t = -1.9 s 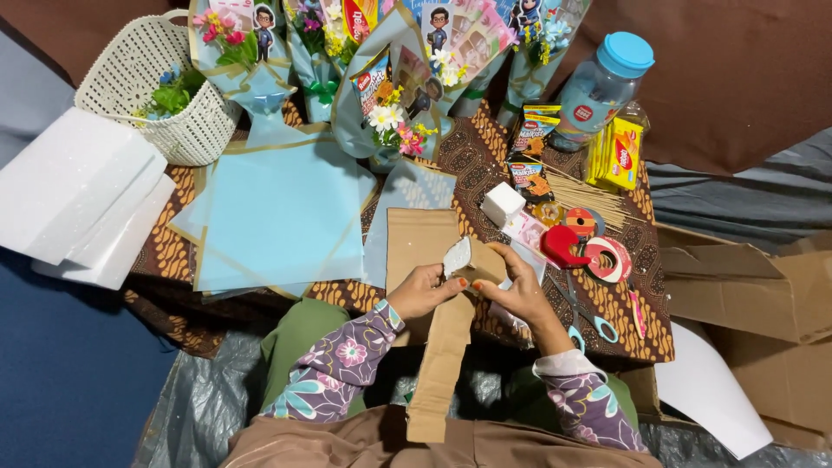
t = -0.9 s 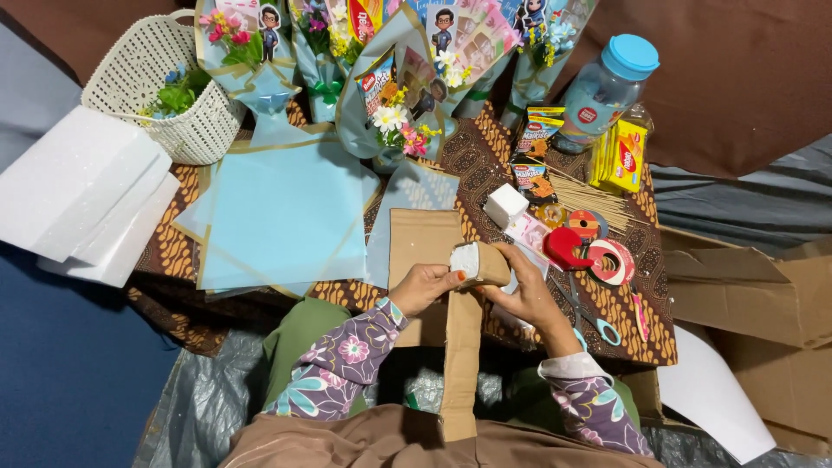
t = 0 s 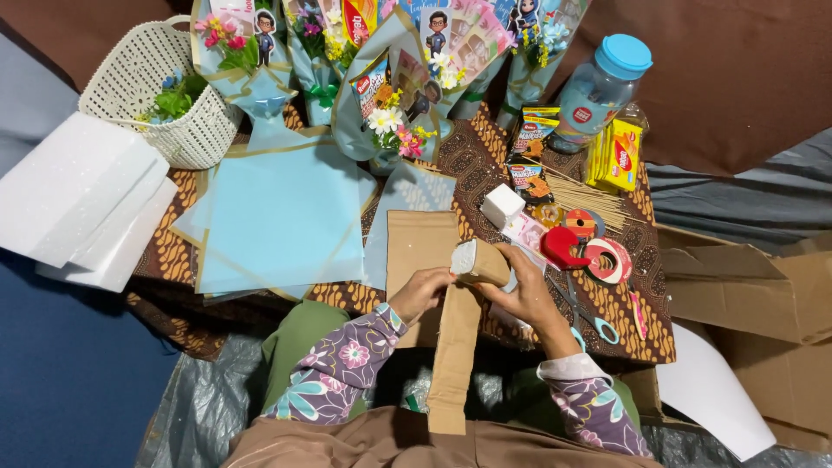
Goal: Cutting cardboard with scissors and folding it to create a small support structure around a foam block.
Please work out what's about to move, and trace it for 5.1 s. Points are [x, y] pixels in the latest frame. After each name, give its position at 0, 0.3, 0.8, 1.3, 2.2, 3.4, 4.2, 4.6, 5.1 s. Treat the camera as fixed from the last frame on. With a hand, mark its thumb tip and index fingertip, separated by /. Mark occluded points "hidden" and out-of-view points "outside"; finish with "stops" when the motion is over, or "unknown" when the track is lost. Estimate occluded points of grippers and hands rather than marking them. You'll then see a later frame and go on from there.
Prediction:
white foam block: [464, 259] [463, 261] [459, 254] [459, 261] [441, 256] [447, 258] [464, 272] [458, 268] [454, 272]
brown cardboard strip: [459, 322] [446, 320] [447, 320] [462, 318] [457, 314] [464, 297] [456, 316] [447, 314] [454, 309]
left hand: [449, 276]/[458, 276] [464, 286]/[460, 286] [448, 279]/[450, 289] [454, 262]/[449, 286] [450, 257]/[441, 275] [452, 281]/[449, 240] [453, 299]/[459, 253] [447, 291]/[447, 256] [464, 288]/[454, 281]
right hand: [477, 285]/[489, 246] [474, 286]/[488, 248] [468, 281]/[488, 249] [466, 282]/[487, 254] [469, 286]/[478, 251] [481, 297]/[496, 234] [475, 305]/[484, 255] [466, 301]/[483, 253] [470, 308]/[478, 256]

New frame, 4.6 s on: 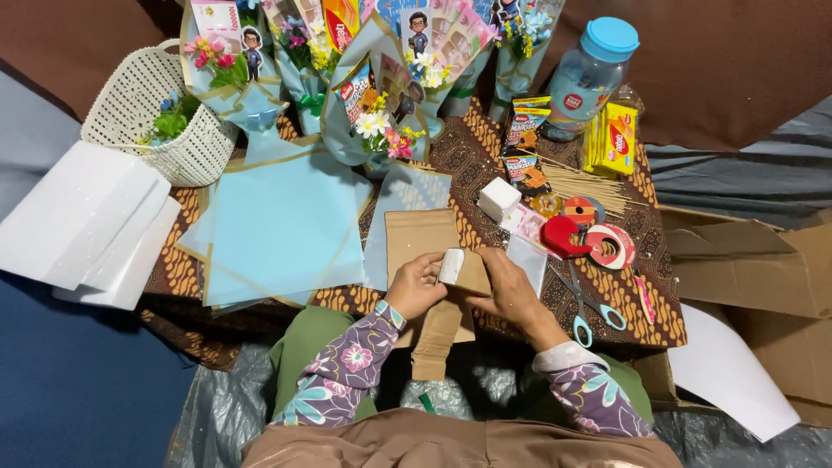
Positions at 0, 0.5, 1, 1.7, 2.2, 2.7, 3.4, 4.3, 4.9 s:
white foam block: [452, 266] [447, 270] [443, 258] [466, 257] [476, 249] [462, 245] [461, 236] hidden hidden
brown cardboard strip: [445, 312] [450, 307] [468, 282] [448, 260] [463, 266] [467, 281] [465, 276] [462, 236] [460, 234]
left hand: [443, 289]/[442, 255] [458, 286]/[450, 279] [465, 293]/[460, 254] [429, 249]/[448, 236] [442, 250]/[450, 239] [429, 241]/[437, 237] [423, 235]/[430, 231] [407, 218]/[411, 226] [411, 230]/[409, 233]
right hand: [463, 298]/[475, 249] [465, 305]/[470, 252] [474, 308]/[489, 236] [449, 281]/[472, 250] [459, 277]/[476, 258] [460, 289]/[464, 245] [474, 267]/[468, 260] [567, 243]/[524, 232] [487, 246]/[482, 259]

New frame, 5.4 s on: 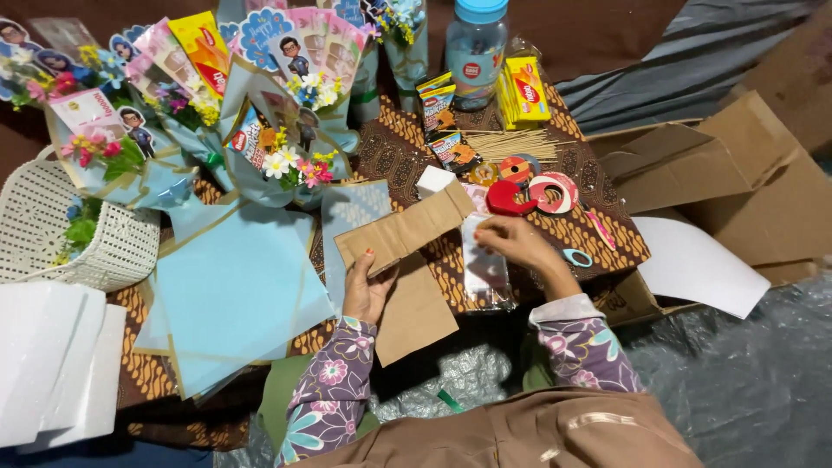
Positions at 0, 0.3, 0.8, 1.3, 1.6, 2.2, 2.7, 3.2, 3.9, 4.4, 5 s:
brown cardboard strip: [413, 227] [413, 217] [413, 214] [409, 208] [413, 211] [424, 229] [425, 229] [424, 231] [434, 245] [425, 248] [422, 282]
scissors with light blue handles: [567, 256] [548, 249] [552, 249] [543, 251] [459, 299] [443, 289] [444, 289] [442, 289] [445, 287] [448, 286] [482, 260]
left hand: [372, 250]/[369, 249] [369, 246]/[370, 240] [368, 245]/[372, 238] [365, 242]/[367, 233] [372, 244]/[371, 230] [394, 258]/[386, 241] [394, 260]/[387, 242] [394, 258]/[387, 242] [407, 265]/[401, 249] [403, 264]/[399, 248] [429, 291]/[414, 254]
right hand: [476, 238]/[476, 234] [558, 267]/[570, 248] [558, 278]/[584, 263] [555, 276]/[559, 265] [467, 315]/[469, 310] [444, 302]/[447, 302] [442, 304]/[450, 304] [437, 306]/[450, 305] [439, 301]/[451, 306] [438, 301]/[453, 307] [466, 281]/[466, 257]

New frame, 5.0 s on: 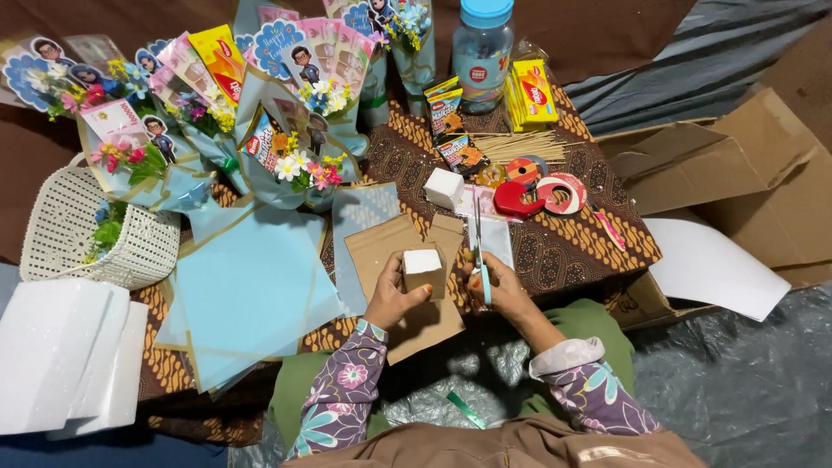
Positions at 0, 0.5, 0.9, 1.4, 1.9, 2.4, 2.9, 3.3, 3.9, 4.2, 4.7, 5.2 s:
white foam block: [421, 263] [441, 277] [400, 257] [395, 252] [406, 282] [364, 245] [383, 260] [384, 264] [388, 256] [380, 255] [388, 254] [386, 261]
brown cardboard strip: [425, 282] [439, 297] [391, 273] [394, 267] [402, 266] [375, 258] [390, 273] [388, 280] [391, 273] [388, 273] [406, 258] [396, 254]
scissors with light blue handles: [481, 260] [472, 271] [458, 279] [460, 279] [466, 252] [468, 251] [484, 252] [481, 251] [464, 240] [465, 238] [449, 255] [449, 255]
left hand: [431, 291]/[418, 255] [456, 311]/[438, 268] [412, 274]/[383, 246] [412, 276]/[392, 248] [403, 255]/[403, 254] [394, 254]/[363, 241] [402, 270]/[371, 257] [403, 274]/[371, 261] [408, 271]/[375, 256] [408, 273]/[374, 247] [425, 266]/[396, 254] [384, 271]/[390, 261]
right hand: [469, 282]/[469, 258] [455, 293]/[458, 265] [466, 303]/[470, 287] [477, 297]/[475, 287] [466, 263]/[464, 264] [468, 268]/[470, 262] [482, 269]/[489, 258] [475, 272]/[488, 259] [476, 264]/[496, 241] [484, 257]/[501, 239] [432, 262]/[421, 260] [403, 253]/[401, 245]

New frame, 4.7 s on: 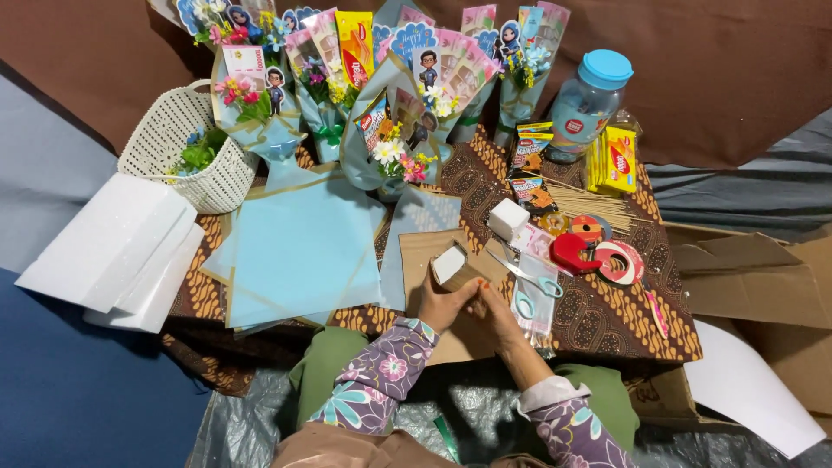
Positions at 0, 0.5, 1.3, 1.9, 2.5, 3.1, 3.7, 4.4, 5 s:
white foam block: [449, 264] [444, 270] [436, 280] stops
brown cardboard strip: [464, 274] [460, 266] [433, 292] [434, 291] [433, 293] [434, 296] [435, 291] [443, 269] [437, 295]
left hand: [485, 286]/[459, 266] [447, 278]/[451, 271] [432, 304]/[424, 266] [434, 302]/[420, 271] [433, 302]/[427, 271] [427, 304]/[427, 271] [432, 303]/[421, 264] [430, 300]/[431, 266] [429, 302]/[412, 251]
right hand: [484, 287]/[473, 281] [467, 268]/[465, 261] [438, 304]/[436, 277] [443, 299]/[443, 264] [437, 301]/[447, 269] [436, 304]/[441, 258] [435, 299]/[441, 257] [442, 300]/[442, 253] [436, 303]/[438, 268]

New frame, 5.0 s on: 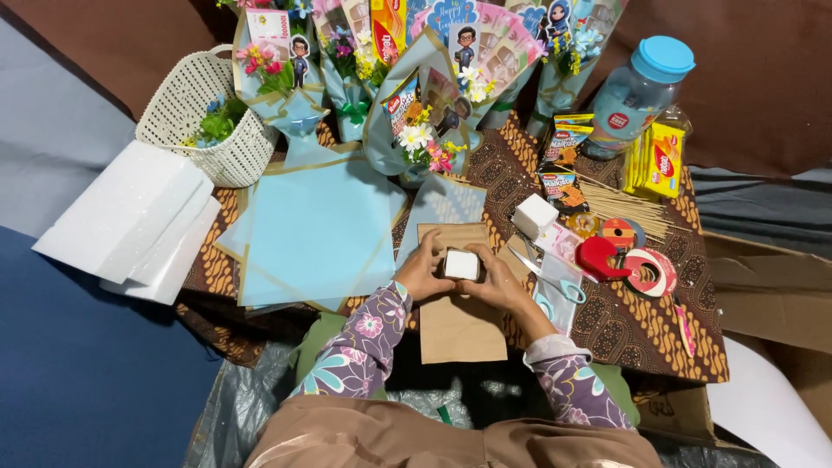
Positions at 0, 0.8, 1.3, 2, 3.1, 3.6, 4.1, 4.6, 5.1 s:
white foam block: [462, 265] [449, 240] [451, 229] [469, 258] [471, 260] [471, 261] [472, 262] [470, 267] [464, 267]
brown cardboard strip: [460, 279] [441, 227] [457, 248] [460, 272] [468, 246] [468, 277] [467, 277] [457, 253] [466, 253]
left hand: [452, 286]/[439, 231] [429, 230]/[430, 233] [455, 255]/[445, 231] [463, 287]/[449, 243] [469, 270]/[457, 247] [467, 269]/[465, 248] [460, 248]/[462, 252] [437, 246]/[438, 250] [444, 245]/[444, 251]
right hand: [458, 288]/[463, 251] [497, 259]/[502, 233] [494, 293]/[496, 266] [465, 278]/[473, 242] [480, 269]/[483, 248] [481, 271]/[481, 248] [454, 282]/[474, 240] [458, 287]/[479, 251] [457, 289]/[466, 249]

